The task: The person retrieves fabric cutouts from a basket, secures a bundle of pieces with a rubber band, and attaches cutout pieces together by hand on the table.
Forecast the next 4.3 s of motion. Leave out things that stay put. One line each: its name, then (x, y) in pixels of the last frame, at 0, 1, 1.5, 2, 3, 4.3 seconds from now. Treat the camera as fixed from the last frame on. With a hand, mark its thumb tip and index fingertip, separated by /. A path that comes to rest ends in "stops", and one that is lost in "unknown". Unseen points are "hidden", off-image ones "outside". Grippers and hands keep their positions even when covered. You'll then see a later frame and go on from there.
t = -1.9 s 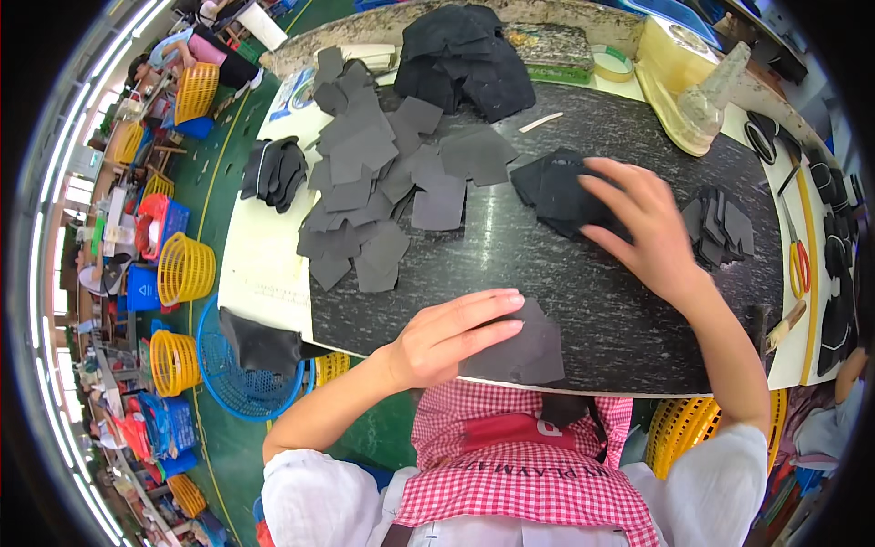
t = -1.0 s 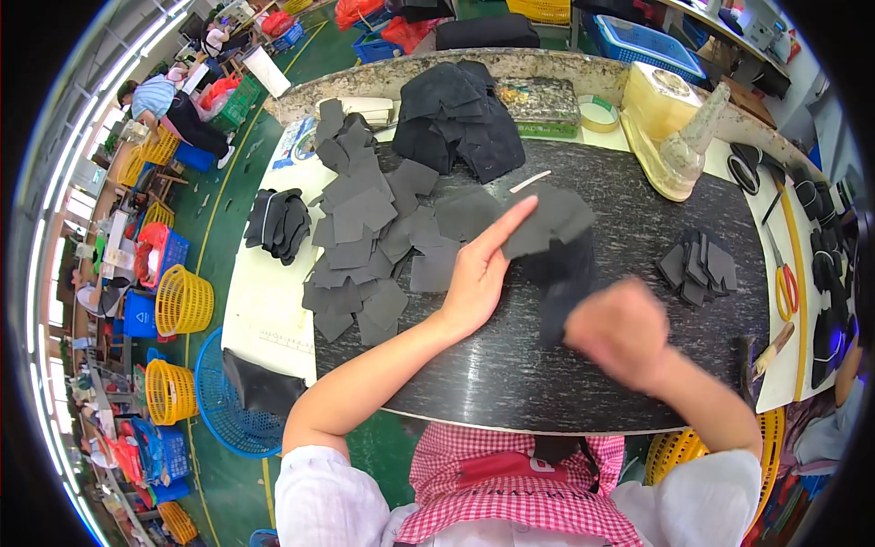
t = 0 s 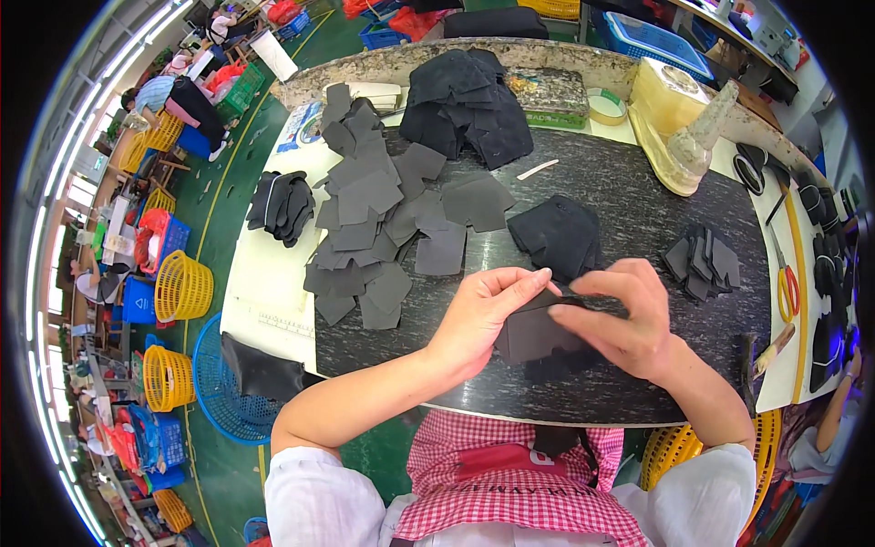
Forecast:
grey notched fabric cutout: (540, 332) (541, 323) (541, 324) (559, 335) (560, 378) (549, 430)
grey notched fabric cutout: hidden (531, 344) (523, 348) (518, 337) (431, 233) (431, 233)
left hand: (538, 274)/(554, 293) (540, 305)/(549, 276) (543, 312)/(552, 283) (527, 298)/(528, 284) (542, 382)/(548, 363) (532, 438)/(550, 385)
right hand: (565, 326)/(559, 306) (557, 332)/(560, 321) (561, 342)/(558, 330) (574, 387)/(576, 379) (591, 409)/(576, 381) (574, 443)/(566, 427)

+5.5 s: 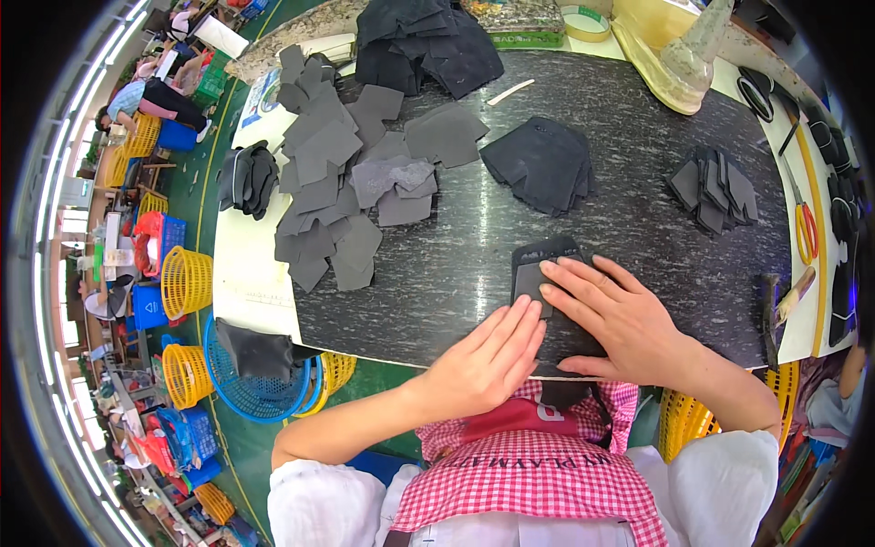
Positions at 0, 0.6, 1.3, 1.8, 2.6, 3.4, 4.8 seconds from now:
grey notched fabric cutout: (544, 289) (561, 290) (714, 192) (731, 183) stops
black fabric cutout: (547, 263) (547, 265) (704, 196) hidden hidden hidden hidden
black fabric cutout: (539, 163) (539, 163) (539, 163) (547, 169) (549, 270) (549, 270) hidden
grey notched fabric cutout: (446, 135) (446, 135) (446, 135) (446, 135) (451, 142) (550, 291) (540, 284)
left hand: (522, 357)/(539, 325) (537, 373)/(544, 303) (517, 229)/(524, 164) (566, 289)/(596, 222) (405, 229)/(409, 183) (525, 295)/(529, 226) (517, 295)/(519, 255)
right hand: (567, 362)/(553, 288) (566, 339)/(565, 260) (718, 198)/(725, 158) (598, 161)/(585, 152) (472, 153)/(475, 136) (572, 293)/(574, 265) (553, 287)/(543, 253)

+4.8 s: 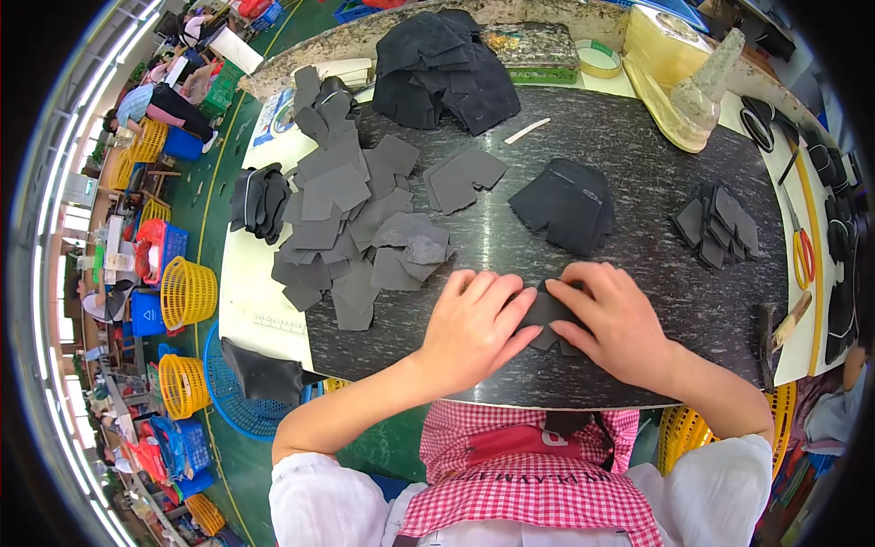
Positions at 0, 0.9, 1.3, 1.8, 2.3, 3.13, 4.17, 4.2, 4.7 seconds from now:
grey notched fabric cutout: (550, 321) (560, 321) (568, 326) hidden hidden hidden hidden hidden hidden
black fabric cutout: (563, 205) (563, 205) (563, 205) (558, 326) (562, 314) stops
grey notched fabric cutout: hidden hidden hidden hidden hidden hidden (513, 274) (526, 285) (591, 394)
left hand: (526, 330)/(530, 293) (537, 324)/(555, 278) (543, 323)/(554, 249) (549, 363)/(553, 301) (387, 283)/(398, 213) (242, 259)/(260, 247) (471, 294)/(481, 258) (481, 300)/(491, 268) (465, 280)/(482, 276)
right hand: (561, 323)/(553, 292) (564, 320)/(557, 290) (565, 312)/(562, 292) (614, 320)/(617, 314) (471, 171)/(453, 152) (375, 200)/(373, 195) (519, 267)/(511, 235) (525, 275)/(514, 247) (593, 390)/(585, 384)

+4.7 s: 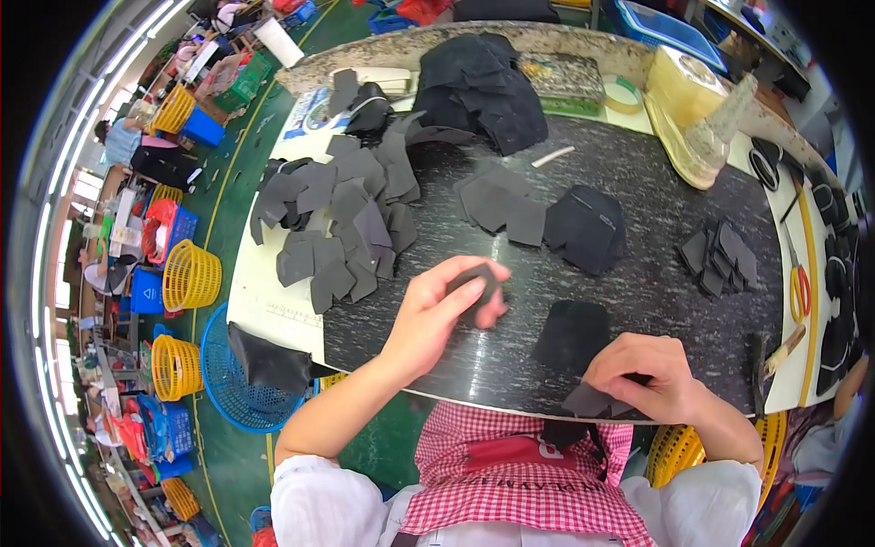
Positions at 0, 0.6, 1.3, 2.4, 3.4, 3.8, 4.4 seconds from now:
grey notched fabric cutout: (596, 397) (578, 338) (560, 339) (559, 329) (574, 341) stops
black fabric cutout: (585, 227) (585, 227) (585, 227) (585, 227) (585, 227) (583, 207) (622, 175)
left hand: (485, 283)/(500, 282) (545, 354)/(551, 339) (524, 414)/(541, 395) (533, 362)/(549, 348) (540, 313)/(543, 289) (587, 289)/(595, 255) (573, 245)/(577, 237)
right hand: (597, 395)/(591, 388) (599, 354)/(604, 317) (579, 363)/(563, 337) (568, 350)/(569, 339) (579, 257)/(576, 235) (611, 216)/(604, 211) (647, 217)/(631, 190)

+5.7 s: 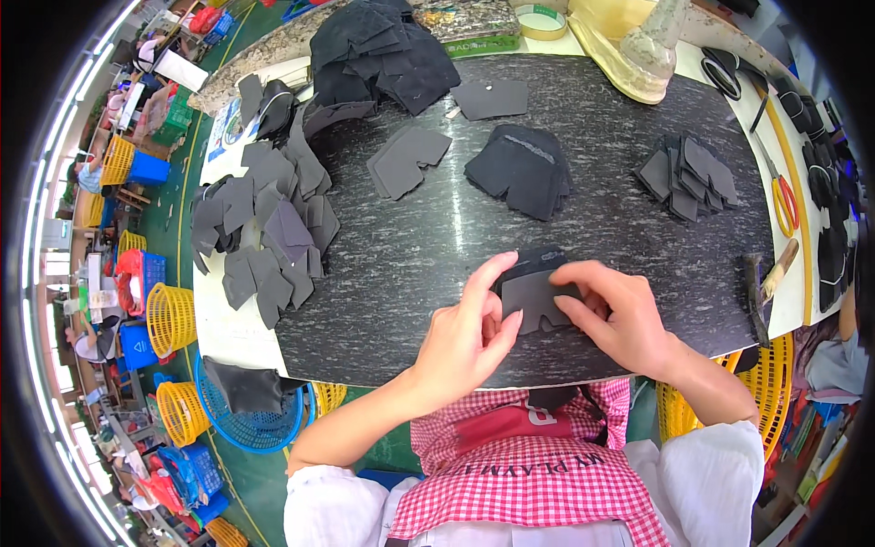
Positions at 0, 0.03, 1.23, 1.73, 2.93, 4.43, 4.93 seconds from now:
black fabric cutout: (520, 168) (520, 168) (552, 144) (524, 303) (544, 277) stops
grey notched fabric cutout: hidden hidden hidden hidden hidden (549, 325) (543, 300)
left hand: (514, 317)/(506, 253) (515, 318)/(507, 253) (553, 243)/(561, 207) (392, 289)/(388, 263) (249, 213)/(256, 215) (505, 336)/(505, 267) (514, 314)/(531, 280)
right hand: (564, 306)/(559, 272) (563, 305)/(558, 276) (588, 147)/(570, 140) (527, 303)/(501, 272) (339, 209)/(332, 201) (574, 332)/(572, 285) (570, 297)/(567, 271)

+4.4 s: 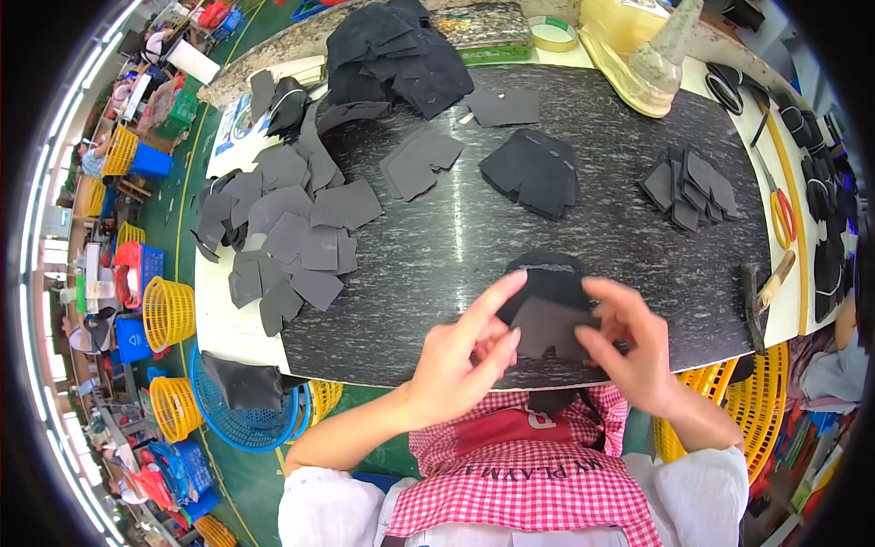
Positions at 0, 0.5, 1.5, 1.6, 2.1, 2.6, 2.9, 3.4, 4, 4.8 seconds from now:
grey notched fabric cutout: (552, 330) (546, 305) (563, 305) (563, 305) hidden hidden hidden hidden hidden hidden
black fabric cutout: (530, 171) (530, 171) (536, 162) (604, 115) (543, 294) (549, 285) stops
grey notched fabric cutout: hidden hidden hidden hidden hidden (222, 188) (309, 208) (413, 240) (430, 241) (513, 276)
left hand: (510, 340)/(511, 272) (518, 318)/(535, 285) (564, 258)/(581, 206) (573, 245)/(582, 191) (266, 230)/(258, 187) (189, 191)/(214, 177) (270, 206)/(317, 186) (381, 220)/(424, 206) (400, 230)/(446, 216) (509, 348)/(483, 251)
right hand: (576, 337)/(575, 291) (572, 303)/(570, 277) (587, 171)/(571, 162) (633, 133)/(622, 125) (518, 258)/(492, 221) (312, 193)/(299, 182) (326, 240)/(297, 184) (430, 237)/(399, 217) (464, 259)/(446, 254) (490, 349)/(471, 308)

